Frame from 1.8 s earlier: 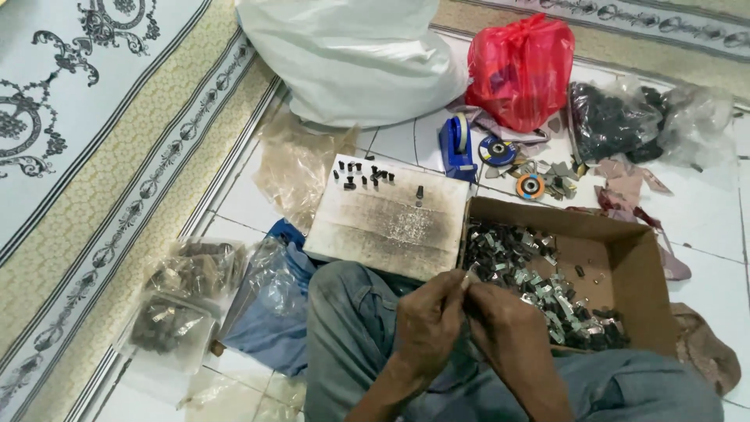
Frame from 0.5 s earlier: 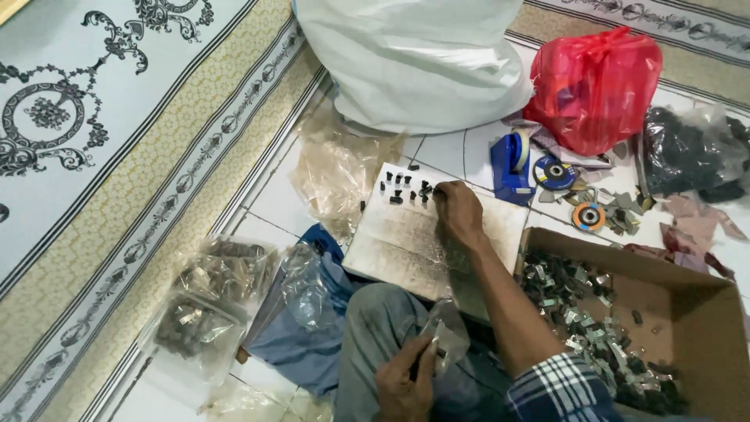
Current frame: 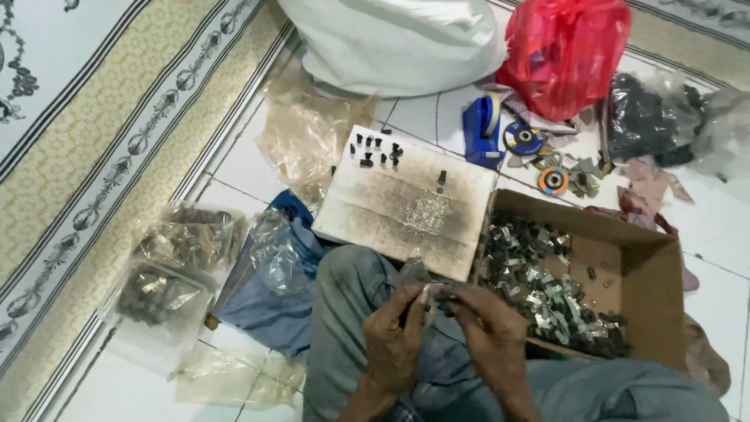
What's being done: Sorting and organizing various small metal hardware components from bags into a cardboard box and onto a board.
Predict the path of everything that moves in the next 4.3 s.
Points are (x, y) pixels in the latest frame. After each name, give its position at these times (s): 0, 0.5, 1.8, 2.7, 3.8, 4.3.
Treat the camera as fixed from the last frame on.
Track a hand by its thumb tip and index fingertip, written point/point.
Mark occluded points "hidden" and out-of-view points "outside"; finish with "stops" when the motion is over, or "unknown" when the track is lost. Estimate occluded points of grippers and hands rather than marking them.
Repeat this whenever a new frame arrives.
small clear plastic bag: (418, 285) (444, 304) (456, 323) (439, 276) (417, 302) (425, 288)
small black metal clip: (442, 178) (442, 178) (442, 178) (442, 178) hidden (458, 197)
left hand: (422, 301)/(427, 287) (459, 337)/(463, 319) (451, 342)/(448, 328) (425, 271)/(419, 251) (406, 319)/(405, 309) (409, 304)/(405, 291)
right hand: (453, 311)/(450, 287) (452, 357)/(450, 330) (468, 356)/(464, 343) (462, 300)/(467, 271) (393, 170)/(392, 157) (460, 209)/(465, 201)

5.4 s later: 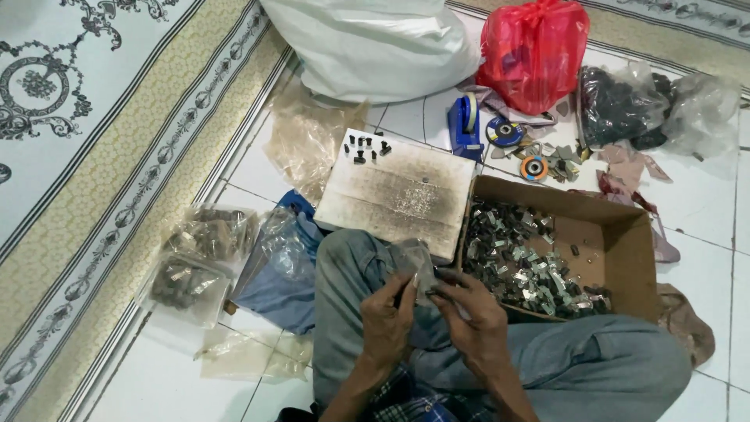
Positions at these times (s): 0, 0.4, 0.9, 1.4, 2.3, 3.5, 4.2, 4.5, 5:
small clear plastic bag: (415, 265) (424, 279) (435, 284) (429, 215) (391, 247) (394, 235) (384, 254) (383, 250) (390, 250)
left hand: (413, 286)/(417, 274) (413, 287)/(412, 275) (425, 289)/(427, 284) (416, 214)/(416, 197) (389, 277)/(387, 267) (396, 246)/(398, 235) (375, 243)/(383, 242) (373, 255)/(370, 241) (385, 273)/(386, 268)
right hand: (436, 303)/(436, 286) (455, 308)/(443, 283) (459, 293)/(459, 282) (474, 228)/(477, 207) (388, 154)/(386, 147) (420, 270)/(406, 249) (420, 285)/(419, 275) (427, 287)/(432, 262) (383, 192)/(381, 171)

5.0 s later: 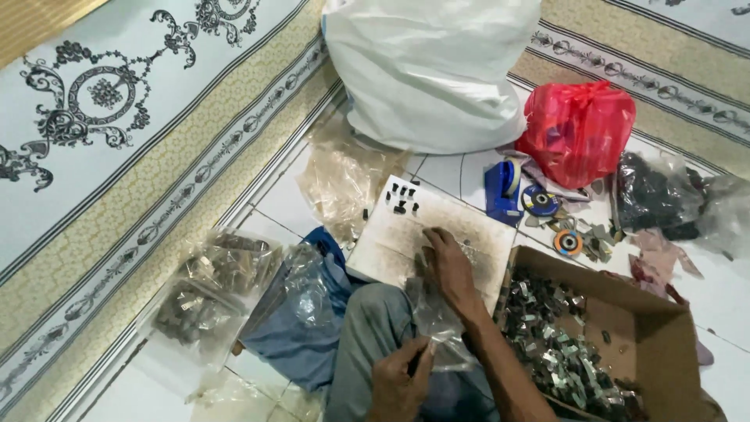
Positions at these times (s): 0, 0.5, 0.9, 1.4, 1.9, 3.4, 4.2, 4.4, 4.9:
small clear plastic bag: (437, 325) (433, 329) (458, 319) (449, 308) (436, 304) (434, 318) (448, 335) (461, 329) (496, 315)
small black hardware pieces: (400, 209) (418, 213) (512, 300) hidden hidden hidden hidden hidden hidden
cluster of small black clips: (407, 192) (407, 192) (407, 192) (407, 192) (407, 192) (436, 246) hidden hidden hidden
few small black metal pieces: (393, 191) (393, 191) (393, 191) (393, 191) (393, 191) (393, 191) (443, 248) (468, 266) hidden
left hand: (430, 350)/(430, 343) (418, 362)/(417, 355) (463, 337)/(459, 324) (469, 331)/(466, 318) (443, 329)/(443, 311) (417, 337)/(414, 325) (435, 348)/(432, 333) (449, 327)/(447, 317) (497, 288)/(499, 289)
right hand: (426, 253)/(426, 231) (416, 218)/(414, 219) (519, 313)/(512, 299) (483, 361)/(477, 323) (457, 341)/(461, 321) (436, 256)/(436, 244) (442, 262)/(436, 258) (471, 269)/(468, 260) (507, 320)/(504, 306)

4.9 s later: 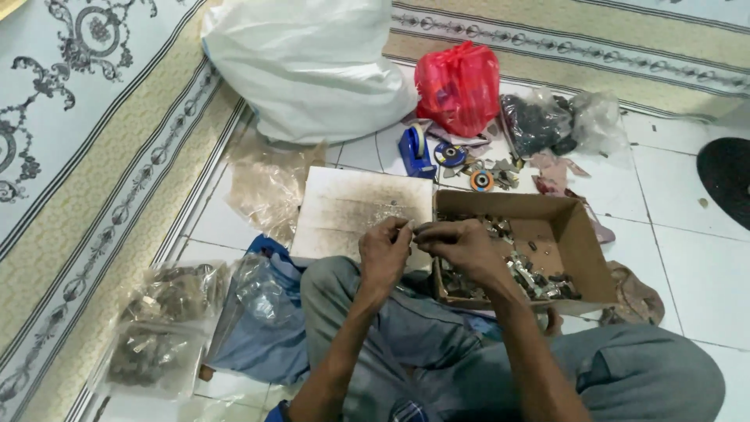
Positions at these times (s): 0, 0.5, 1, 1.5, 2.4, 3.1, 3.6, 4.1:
small clear plastic bag: (416, 249) (440, 244) (444, 228) (425, 237) (428, 227) (423, 180) (399, 223) (397, 221)
left hand: (409, 224)/(413, 227) (440, 218)/(443, 224) (441, 206)/(442, 208) (422, 248)/(415, 229) (424, 212)/(426, 207) (407, 173)/(413, 165) (392, 257)/(393, 252) (402, 252)/(405, 243)
right hand: (425, 249)/(419, 238) (450, 229)/(448, 213) (448, 243)/(455, 198) (440, 222)/(445, 213) (451, 209)/(449, 205) (450, 174)/(446, 169) (429, 253)/(426, 245) (421, 249)/(420, 242)

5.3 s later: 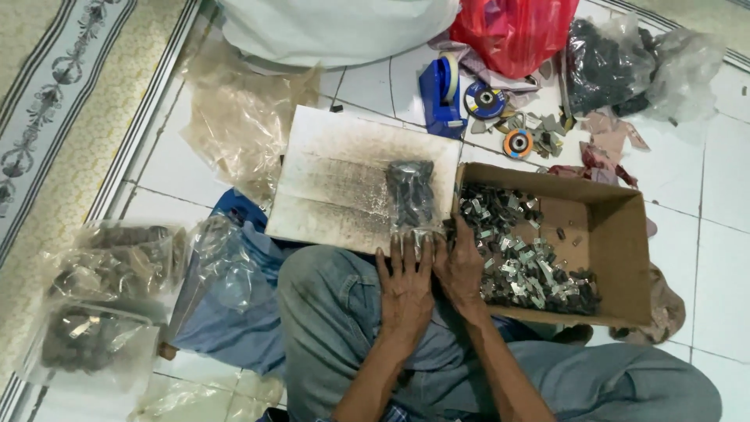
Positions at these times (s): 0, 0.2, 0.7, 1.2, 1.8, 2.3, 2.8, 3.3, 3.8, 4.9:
small clear plastic bag: (411, 198) (411, 196) (413, 195) (417, 199) (418, 196) (419, 196) (418, 194) (419, 193) (418, 194) (428, 188)
left hand: (421, 275)/(426, 238) (419, 276)/(423, 238) (422, 278)/(427, 238) (430, 276)/(431, 241) (425, 280)/(432, 238) (424, 283)/(432, 238) (426, 279)/(432, 237) (428, 274)/(433, 235) (436, 271)/(433, 235) (426, 265)/(443, 229)
right hand: (440, 236)/(454, 215) (441, 233)/(456, 215) (460, 228)/(465, 212) (464, 126)/(464, 122) (474, 122)/(471, 120) (471, 133)/(470, 138) (469, 140)/(465, 142) (466, 146)/(465, 147) (468, 152)/(468, 156) (432, 218)/(432, 212)

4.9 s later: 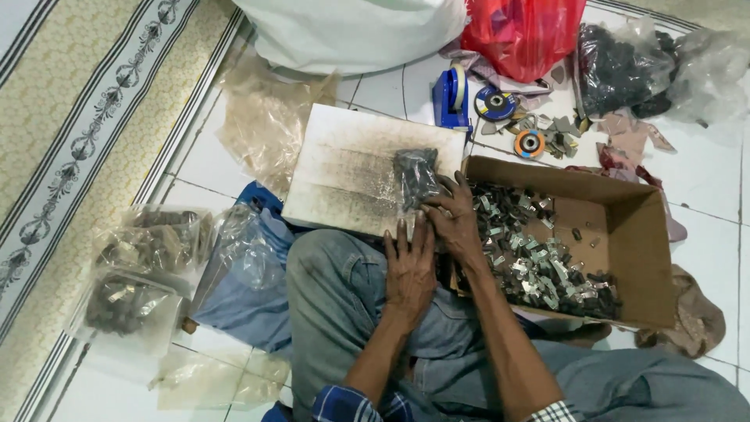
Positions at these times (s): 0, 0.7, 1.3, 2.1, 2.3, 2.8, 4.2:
small clear plastic bag: (417, 179) (414, 180) (413, 182) (329, 210) (323, 196) (317, 206) (116, 297)
left hand: (419, 255)/(431, 218) (431, 257)/(423, 226) (415, 221)/(411, 220) (280, 200)/(293, 204) (283, 206)/(288, 201) (287, 207)/(291, 198) (153, 297)/(114, 289)
right hand: (422, 208)/(423, 203) (425, 199)/(433, 192) (451, 187)/(431, 184) (350, 221)/(366, 212) (341, 207)/(350, 191) (332, 198)/(352, 179) (192, 359)/(162, 325)

